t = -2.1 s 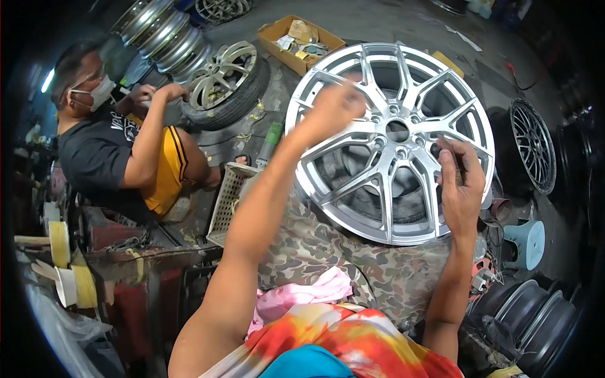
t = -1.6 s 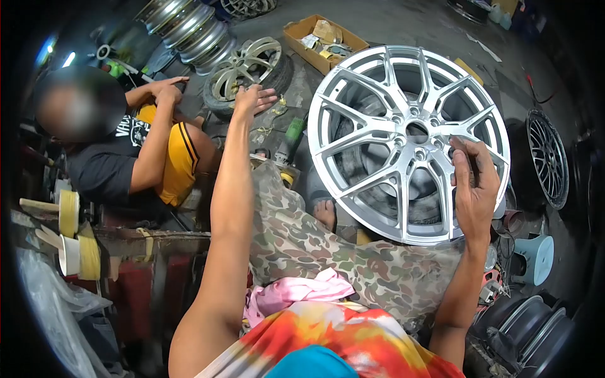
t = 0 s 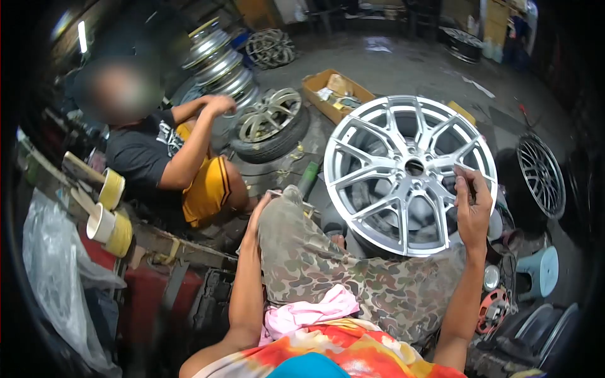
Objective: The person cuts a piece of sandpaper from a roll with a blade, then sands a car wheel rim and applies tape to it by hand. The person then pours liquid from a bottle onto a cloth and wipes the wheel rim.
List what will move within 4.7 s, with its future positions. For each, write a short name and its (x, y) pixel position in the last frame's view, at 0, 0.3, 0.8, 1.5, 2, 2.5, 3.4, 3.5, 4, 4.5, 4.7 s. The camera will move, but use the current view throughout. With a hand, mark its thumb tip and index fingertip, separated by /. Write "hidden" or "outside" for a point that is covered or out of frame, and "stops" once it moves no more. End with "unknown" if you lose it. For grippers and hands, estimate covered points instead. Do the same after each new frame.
small blade with taped handle: (466, 180) (491, 213) (496, 212) (495, 211) (489, 209) (486, 212) (487, 212) (486, 214) (484, 210) (483, 172) hidden
left hand: (267, 189)/(277, 186) (284, 220)/(267, 199) (291, 206)/(293, 203) outside (304, 209)/(303, 194) (311, 194)/(319, 192) (307, 192)/(293, 170) (301, 195)/(293, 183) (370, 166)/(366, 144) (378, 169)/(376, 155) (382, 169)/(380, 157)
right hand: (461, 179)/(459, 174) (486, 208)/(484, 197) (492, 211)/(495, 203) (487, 213)/(491, 200) (483, 209)/(486, 197) (480, 211)/(484, 200) (482, 213)/(486, 201) (482, 213)/(487, 201) (482, 212)/(485, 201) (481, 178)/(482, 165) (463, 192)/(463, 180)

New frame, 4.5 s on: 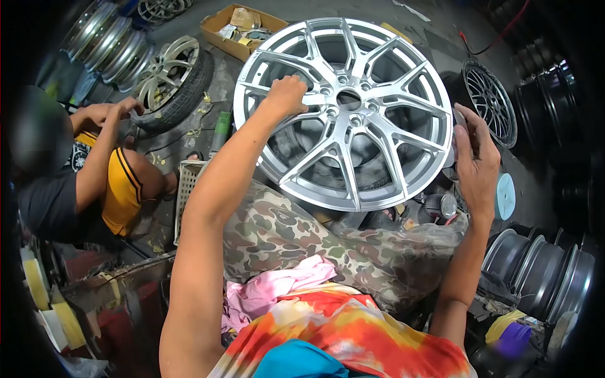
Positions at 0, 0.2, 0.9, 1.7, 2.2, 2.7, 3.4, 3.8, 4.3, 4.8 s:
small blade with taped handle: (460, 120) hidden hidden hidden hidden hidden hidden (369, 206) (363, 208) (362, 208)
left hand: (304, 109)/(299, 92) (309, 107)/(304, 93) (305, 115)/(303, 113) (304, 121)/(303, 116) (320, 121)/(320, 113) (302, 101)/(300, 97) (316, 161)/(341, 143) (326, 202)/(346, 187) (333, 210)/(351, 196) (331, 211)/(354, 197)
right hand: (458, 128)/(457, 110) (428, 137)/(426, 121) (399, 128)/(394, 112) (397, 134)/(391, 120) (372, 126)/(366, 113) (418, 138)/(415, 124) (392, 181)/(386, 173) (372, 212)/(367, 199) stops

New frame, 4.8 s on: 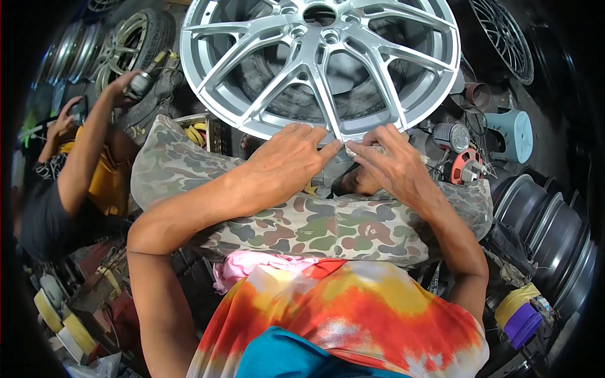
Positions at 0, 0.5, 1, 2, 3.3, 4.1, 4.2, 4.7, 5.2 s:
small blade with taped handle: (351, 151) (352, 150) (351, 147) (402, 120) (400, 67) (379, 49) (377, 47) (367, 40) (390, 28)
strip of masking tape: (326, 106) (326, 106) (326, 106) (328, 123) (278, 33) (287, 39) (282, 41) (324, 88) (318, 72)
left hand: (307, 159)/(337, 137) (307, 160)/(339, 140) (308, 155)/(336, 139) (325, 125)/(322, 116) outside outside outside (334, 75)/(299, 59) (320, 70)/(300, 65)
right hand: (370, 160)/(356, 142) (369, 160)/(357, 141) (364, 158)/(352, 138) (402, 126)/(402, 107) (393, 72)/(390, 47) (322, 42)/(333, 23) (320, 58)/(313, 38) (355, 46)/(356, 40) (378, 30)/(380, 28)

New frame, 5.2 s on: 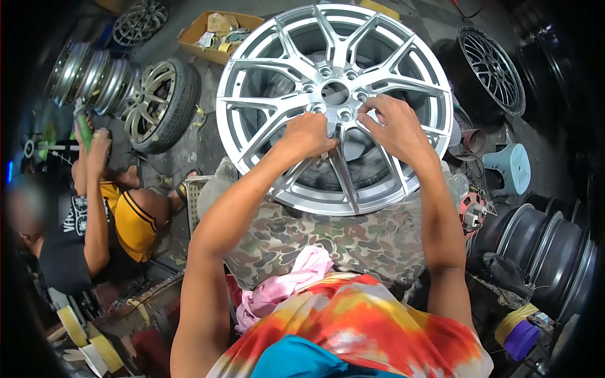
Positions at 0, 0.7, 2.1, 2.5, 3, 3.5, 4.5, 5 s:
small blade with taped handle: (372, 112) (390, 114) (338, 134) (327, 130) (322, 128) hidden hidden hidden
strip of masking tape: (331, 142) (325, 128) (227, 63) (256, 87) (268, 92) (314, 146) (183, 204) hidden
left hand: (331, 141)/(318, 138) (318, 124)/(306, 124) (225, 78)/(241, 65) (248, 88)/(270, 87) (261, 96)/(274, 97) (300, 141)/(305, 148) (158, 190)/(176, 186) (240, 242)/(216, 223)
right hand: (364, 116)/(367, 112) (388, 114)/(388, 110) (335, 138)/(332, 128) (324, 135)/(318, 130) (319, 129)/(318, 126) (309, 124)/(312, 122) (440, 125)/(435, 116) (434, 135)/(429, 125)

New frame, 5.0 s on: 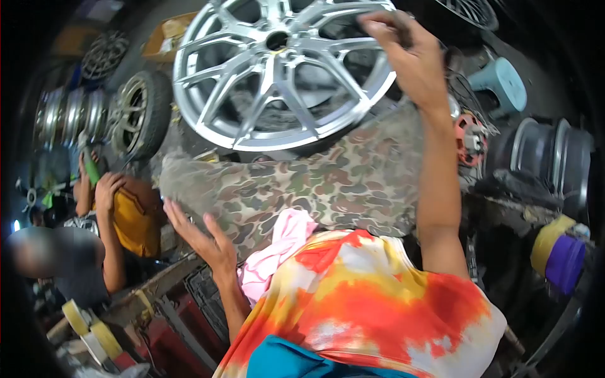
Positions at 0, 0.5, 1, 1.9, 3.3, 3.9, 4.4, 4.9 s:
small blade with taped handle: hidden (326, 133) (384, 118) (426, 90) hidden hidden hidden hidden
pink cloth: (277, 248) (277, 248) (277, 248) (277, 248) (250, 297) (241, 293) (264, 258) (270, 252)
left hand: (202, 211)/(173, 197) (192, 217)/(186, 214) (311, 120)/(300, 90) (325, 170)/(336, 162) (244, 261)/(238, 261) (266, 297)/(272, 285) (191, 255)/(200, 252) (210, 297)/(197, 294)
right hand: (372, 23)/(363, 18) (310, 131)/(309, 124) (348, 114)/(372, 88) (418, 89)/(422, 89) (383, 160)/(379, 145) (311, 255)/(303, 216) (243, 245)/(247, 215) (239, 204)/(236, 155)

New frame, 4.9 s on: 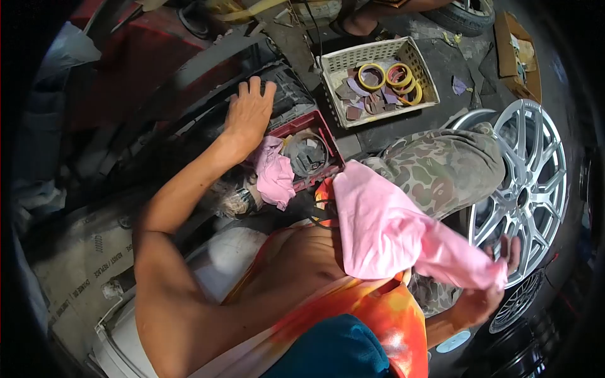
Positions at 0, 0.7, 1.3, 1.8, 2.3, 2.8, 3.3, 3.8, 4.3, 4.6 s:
pink cloth: (402, 236) (459, 275) (435, 232) (436, 217) (457, 224) (465, 255) (467, 258) (455, 265) (448, 270) (450, 294)
green bottle: hidden (295, 78) (295, 78) (295, 78) (295, 78) (321, 104) (348, 139) (345, 138) (357, 154) (466, 242)
red plastic crate: (295, 159) (295, 159) (297, 155) (278, 163) (290, 170) stops
left hand: (263, 107)/(267, 86) (276, 130)/(277, 108) (337, 148)/(331, 140) (311, 149)/(305, 143) (301, 93)/(290, 86) (300, 96)/(291, 88) (320, 122)/(314, 109) (328, 132)/(328, 116) (342, 134)/(336, 118) (396, 139)/(393, 133)
right hand: (495, 280)/(505, 244) (490, 298)/(505, 240) (378, 280)/(417, 221) (398, 234)/(427, 203) (410, 240)/(432, 215) (418, 267)/(426, 248) (423, 270)/(431, 245) (402, 273)/(413, 241) (407, 257)/(419, 236) (431, 265)/(440, 258)

